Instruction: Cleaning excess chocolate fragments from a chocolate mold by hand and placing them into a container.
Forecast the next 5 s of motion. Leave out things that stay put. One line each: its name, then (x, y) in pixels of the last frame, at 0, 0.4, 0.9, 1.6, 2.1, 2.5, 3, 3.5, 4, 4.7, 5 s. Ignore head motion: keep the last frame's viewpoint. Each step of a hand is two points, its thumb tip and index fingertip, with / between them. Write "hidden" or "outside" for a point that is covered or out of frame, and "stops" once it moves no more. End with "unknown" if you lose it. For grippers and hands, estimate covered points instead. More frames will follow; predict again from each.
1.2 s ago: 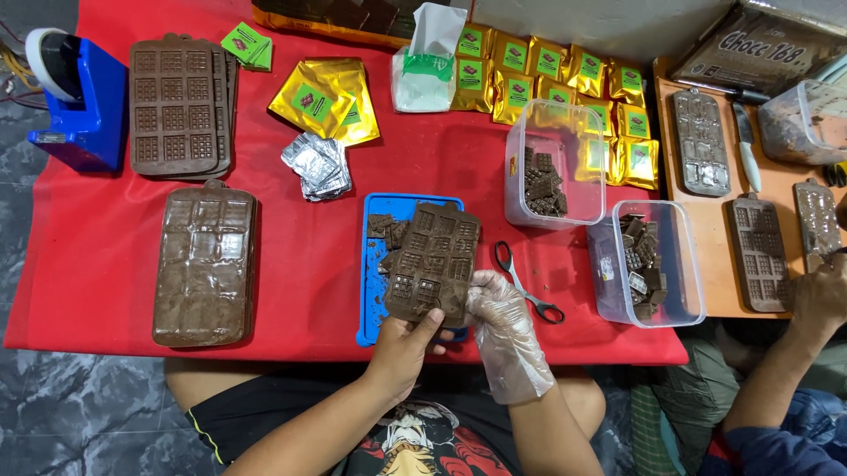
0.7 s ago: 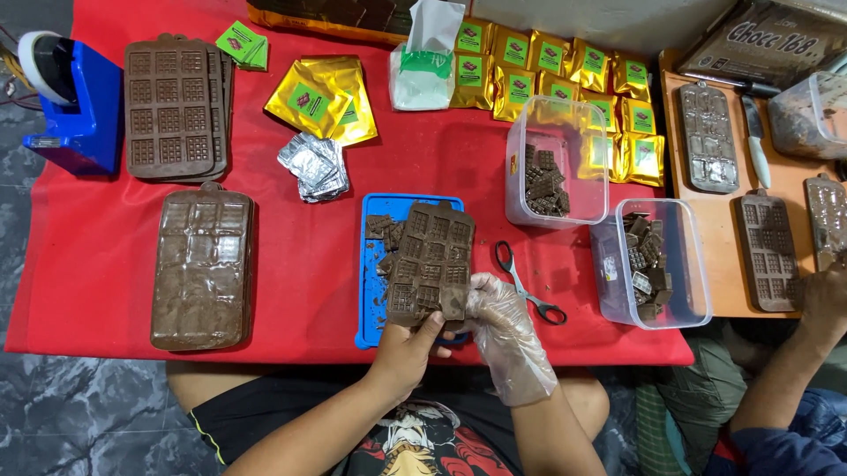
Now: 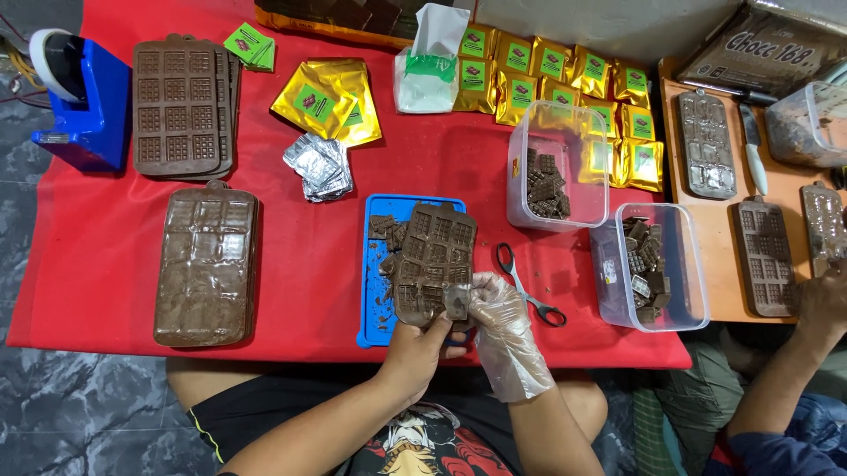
brown silicone chocolate mold: (434, 266) (436, 268) (436, 267) (448, 266) (459, 253) (459, 253) (450, 247) (429, 251) (427, 266) stops
left hand: (448, 313)/(458, 305) (450, 323)/(458, 314) (432, 339)/(418, 354) (421, 300)/(428, 283) (404, 289)/(403, 272) (417, 281)/(408, 279) (424, 270)/(425, 261) (421, 241)/(409, 254) (407, 241)/(401, 213) (417, 256)/(401, 214) (409, 261)/(408, 215)
right hand: (457, 294)/(461, 293) (465, 291)/(471, 307) (458, 293)/(471, 297) (457, 292)/(470, 290) (484, 265)/(486, 259) (482, 270)/(490, 267) (470, 282)/(478, 274) (437, 304)/(445, 301) (437, 287)/(453, 266) (443, 260)/(460, 232) (439, 264)/(458, 229)

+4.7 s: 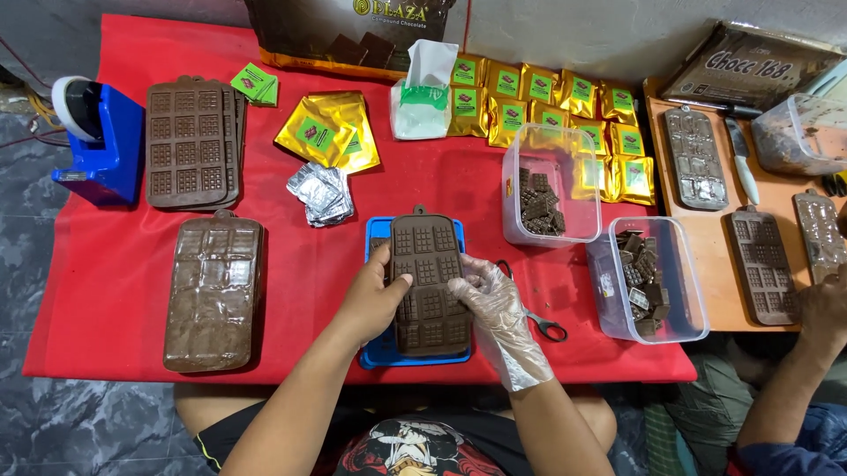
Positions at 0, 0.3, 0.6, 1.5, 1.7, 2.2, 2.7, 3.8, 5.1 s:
brown silicone chocolate mold: (429, 284) (428, 284) (421, 285) (427, 280) (426, 282) (428, 283) (430, 283) (436, 285) (449, 269)
left hand: (415, 277)/(399, 237) (409, 282)/(407, 237) (404, 277)/(400, 235) (410, 295)/(398, 229) (401, 272)/(411, 242) (404, 297)/(415, 240) (413, 295)/(405, 234) (415, 302)/(413, 231) (435, 292)/(423, 245)
right hand: (441, 280)/(457, 252) (438, 283)/(455, 250) (437, 301)/(451, 260) (447, 297)/(459, 260) (441, 296)/(452, 259) (441, 299)/(452, 266) (442, 298)/(452, 266) (452, 293)/(457, 268) (451, 303)/(451, 290)

